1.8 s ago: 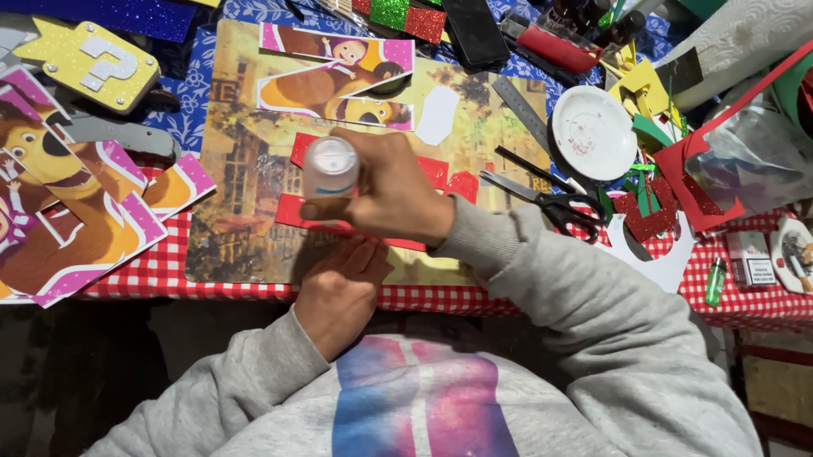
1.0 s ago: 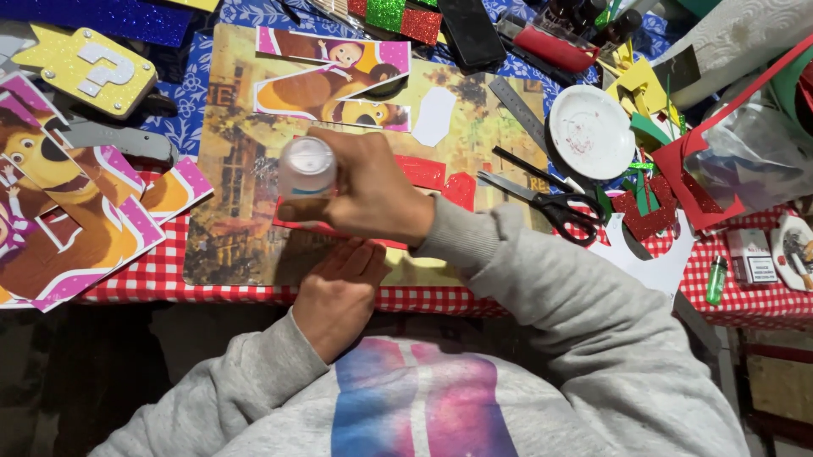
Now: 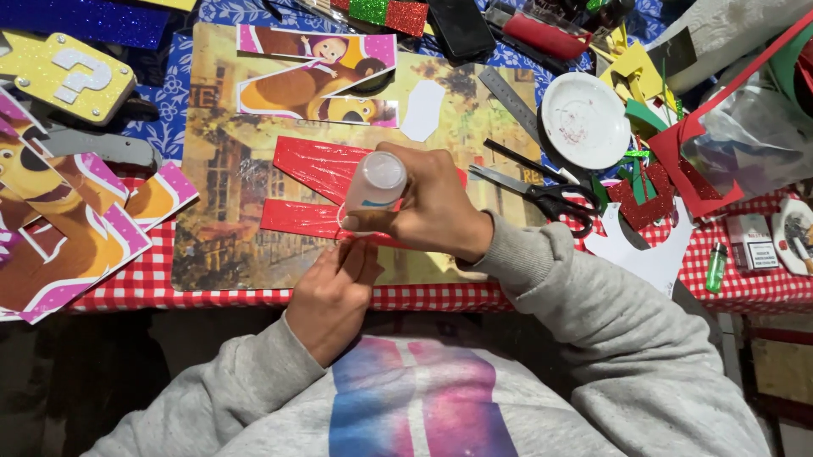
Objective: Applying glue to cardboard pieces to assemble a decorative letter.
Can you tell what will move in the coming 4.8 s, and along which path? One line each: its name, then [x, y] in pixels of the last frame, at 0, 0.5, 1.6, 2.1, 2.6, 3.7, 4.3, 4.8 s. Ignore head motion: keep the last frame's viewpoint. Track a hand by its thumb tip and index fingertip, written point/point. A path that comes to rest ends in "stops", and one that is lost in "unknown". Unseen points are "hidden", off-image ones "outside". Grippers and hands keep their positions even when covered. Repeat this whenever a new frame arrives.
clear plastic glue bottle: [375, 188] [451, 191] [593, 99] [598, 137] stops
cartoon-printed paper letter N with white back: [316, 76] [316, 76] [316, 76] [316, 76] [326, 93] [353, 226] [400, 241] [360, 213]
left hand: [362, 288]/[374, 262] [378, 275]/[367, 245] [384, 289]/[370, 276] [382, 288]/[368, 278] [375, 291]/[360, 284] [197, 226]/[297, 199] [307, 271]/[356, 222] [291, 238]/[298, 226]
right hand: [346, 223]/[372, 190] [418, 222]/[436, 199] [604, 97]/[605, 97] [589, 157]/[606, 112] [385, 86]/[402, 51] [456, 300]/[442, 283] [481, 217]/[477, 206] [420, 178]/[414, 174]

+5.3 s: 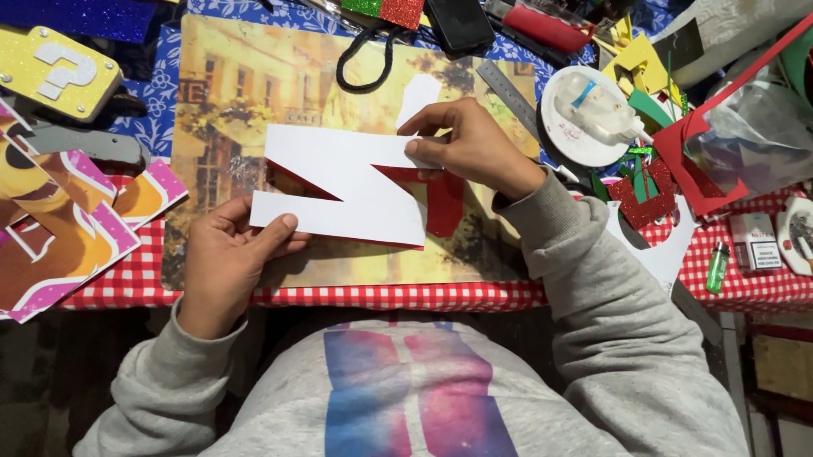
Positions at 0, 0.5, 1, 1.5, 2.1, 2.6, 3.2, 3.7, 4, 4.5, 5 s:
left hand: [291, 219]/[291, 202] [290, 220]/[286, 206] [283, 219]/[279, 208] [287, 221]/[275, 212] [288, 221]/[266, 209] [292, 219]/[255, 207] [316, 238]/[296, 199] [305, 223]/[305, 177] [301, 220]/[309, 189] [304, 205]/[302, 176] [325, 218]/[319, 199]
right hand: [408, 147]/[402, 135] [405, 151]/[400, 140] [408, 157]/[404, 144] [406, 165]/[404, 149] [407, 166]/[408, 151] [409, 167]/[412, 154] [405, 180]/[406, 164] [378, 245]/[370, 221] [378, 240]/[375, 219] [369, 243]/[376, 222] [325, 231]/[324, 162]

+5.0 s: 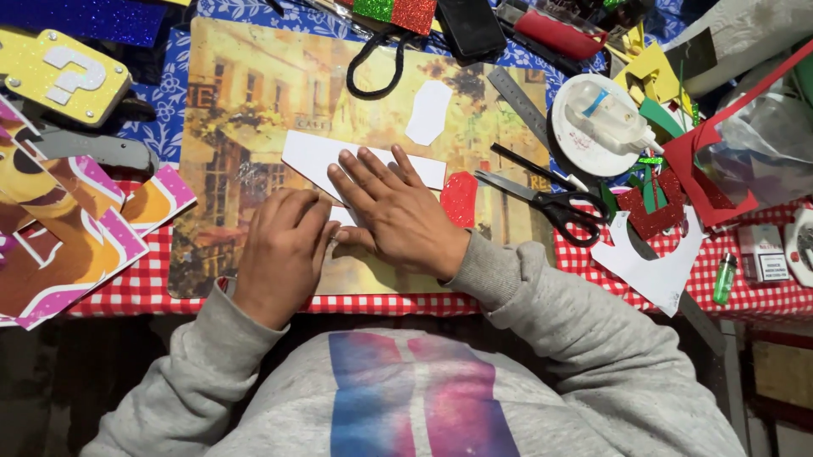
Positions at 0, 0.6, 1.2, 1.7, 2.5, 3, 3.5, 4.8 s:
left hand: [335, 226]/[330, 206] [361, 227]/[352, 178] [411, 240]/[422, 179] [411, 241]/[426, 180] [414, 241]/[429, 181] [393, 219]/[393, 154] [347, 219]/[336, 162] [275, 227]/[265, 172]
right hand: [335, 238]/[335, 168] [484, 184]/[488, 132] [497, 229]/[502, 189] [493, 229]/[503, 188] [486, 231]/[502, 186] [439, 255]/[436, 214] [399, 220]/[394, 172] [334, 236]/[320, 175]

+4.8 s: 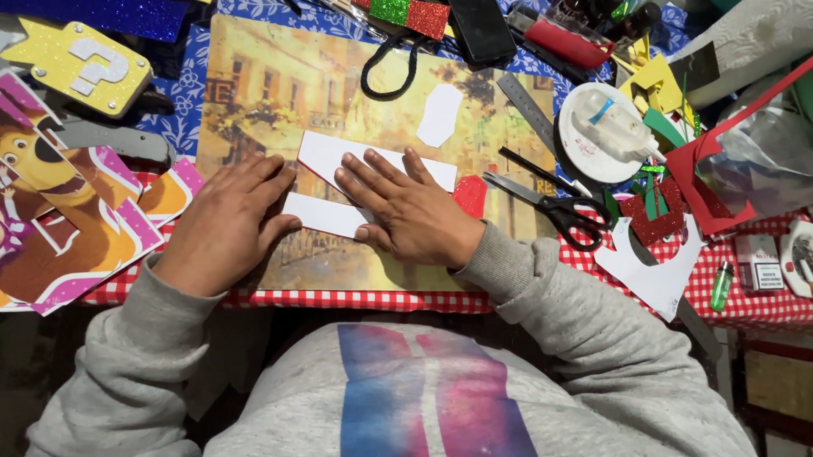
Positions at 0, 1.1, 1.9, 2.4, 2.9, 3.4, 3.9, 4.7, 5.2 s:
cartoon-printed paper letter N with white back: [349, 184] [349, 184] [349, 184] [341, 193] [344, 193] [344, 209] stops
small white paper tilde piece: [440, 116] [440, 116] [440, 116] [431, 121] [444, 115] [445, 228] stops
left hand: [297, 224]/[289, 168] [293, 235]/[296, 216] [403, 289]/[399, 216] [377, 276]/[374, 211] [383, 264]/[375, 217] [394, 263]/[412, 238] [395, 266]/[413, 242] [405, 276]/[431, 249] [401, 278]/[430, 252]
right hand: [354, 234]/[341, 173] [343, 294]/[329, 214] [452, 112]/[460, 87] [432, 123]/[450, 89] [457, 81]/[464, 74] [449, 199]/[451, 193] [445, 199]/[446, 192] [441, 200]/[443, 188] [440, 205]/[441, 190]

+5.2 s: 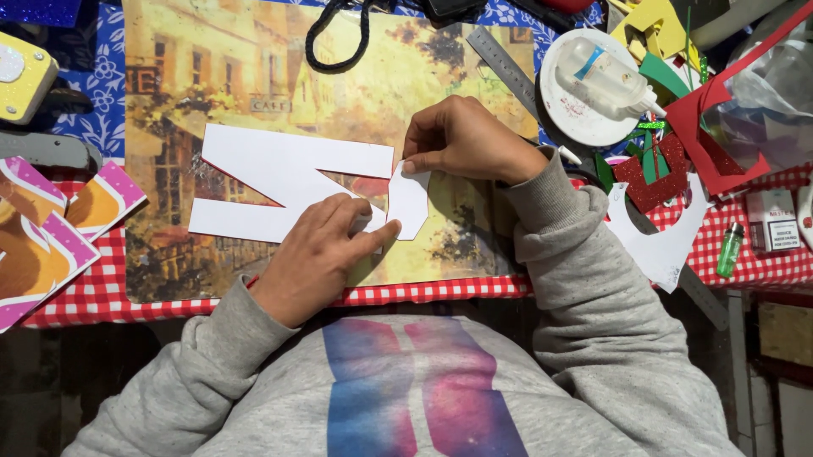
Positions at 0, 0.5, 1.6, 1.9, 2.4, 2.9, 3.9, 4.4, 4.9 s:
left hand: [369, 254]/[396, 225] [367, 253]/[396, 225] [365, 253]/[398, 222] [365, 252]/[398, 223] [365, 255]/[401, 223] [365, 252]/[399, 224] [363, 251]/[400, 224] [355, 246]/[374, 216] [359, 248]/[381, 220]
right hand: [407, 171]/[408, 155] [406, 170]/[422, 153] [414, 259]/[409, 196] [414, 245]/[407, 182] [413, 245]/[405, 183] [447, 234]/[423, 177] [450, 215]/[422, 181] [440, 249]/[407, 207] [425, 247]/[398, 219]

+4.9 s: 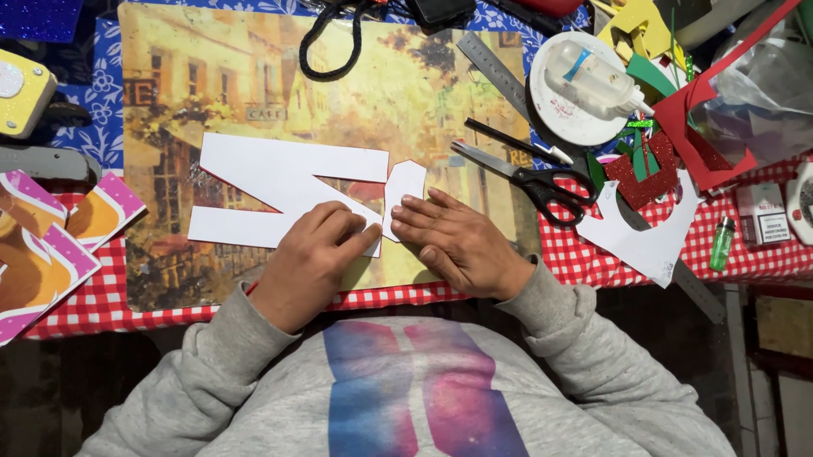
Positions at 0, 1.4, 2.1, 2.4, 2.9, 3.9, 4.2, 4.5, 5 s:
red glitter foam letter Ñ: hidden hidden hidden [410, 260] [408, 232] [383, 228] stops
cartoon-printed paper letter N with white back: [291, 192] [291, 192] [359, 255] hidden hidden hidden hidden hidden hidden
small white paper tilde piece: [403, 197] [403, 197] [448, 284] hidden hidden hidden hidden hidden hidden
left hand: [355, 255]/[376, 226] [361, 260]/[384, 230] [342, 298]/[359, 274] [333, 161]/[343, 140] [367, 147]/[371, 129] [386, 229]/[351, 152] [366, 205]/[321, 120] [367, 234]/[329, 110] [369, 224]/[324, 93]
right hand: [420, 251]/[393, 225] [452, 235]/[426, 175] [542, 235]/[528, 179] [463, 228]/[440, 162] [450, 151]/[440, 129] [360, 158]/[376, 81] [437, 138]/[432, 72] [390, 192]/[400, 75] [443, 131]/[454, 50]

